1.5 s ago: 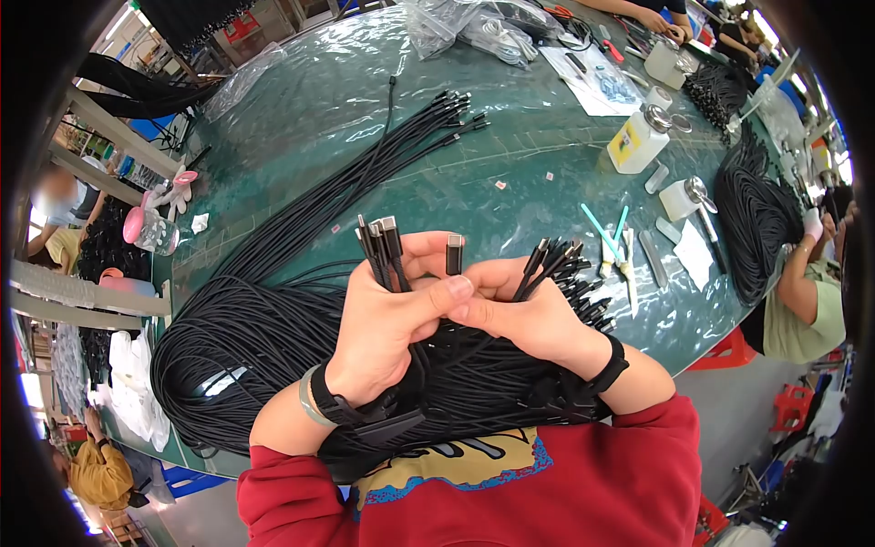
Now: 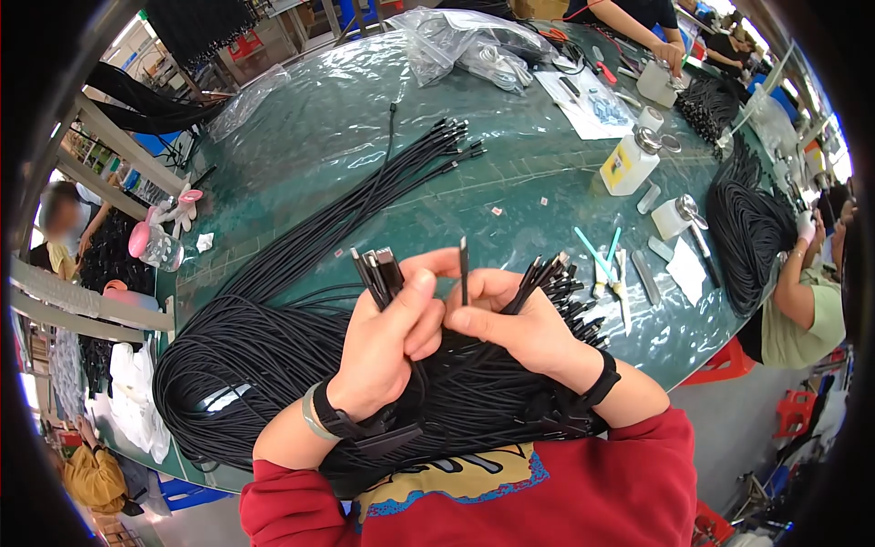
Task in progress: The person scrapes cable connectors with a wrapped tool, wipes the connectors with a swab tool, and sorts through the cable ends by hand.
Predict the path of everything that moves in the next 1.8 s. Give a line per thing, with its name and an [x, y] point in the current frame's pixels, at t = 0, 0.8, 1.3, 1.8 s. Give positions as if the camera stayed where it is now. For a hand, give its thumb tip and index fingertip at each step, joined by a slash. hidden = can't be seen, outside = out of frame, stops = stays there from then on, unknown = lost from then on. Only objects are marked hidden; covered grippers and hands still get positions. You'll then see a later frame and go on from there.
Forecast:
bunch of black USB cable ends: [380, 278] [378, 274] [353, 264] [379, 273]
single black USB cable: [463, 264] [444, 278] [435, 293] [454, 282]
bunch of black USB cable ends: [535, 280] [522, 287] [525, 302] [522, 293]
left hand: [429, 283]/[456, 267] [449, 290]/[452, 266] [414, 270]/[429, 275] [448, 306]/[447, 271]
right hand: [454, 324]/[466, 320] [454, 318]/[446, 314] [448, 346]/[441, 346] [450, 339]/[446, 331]

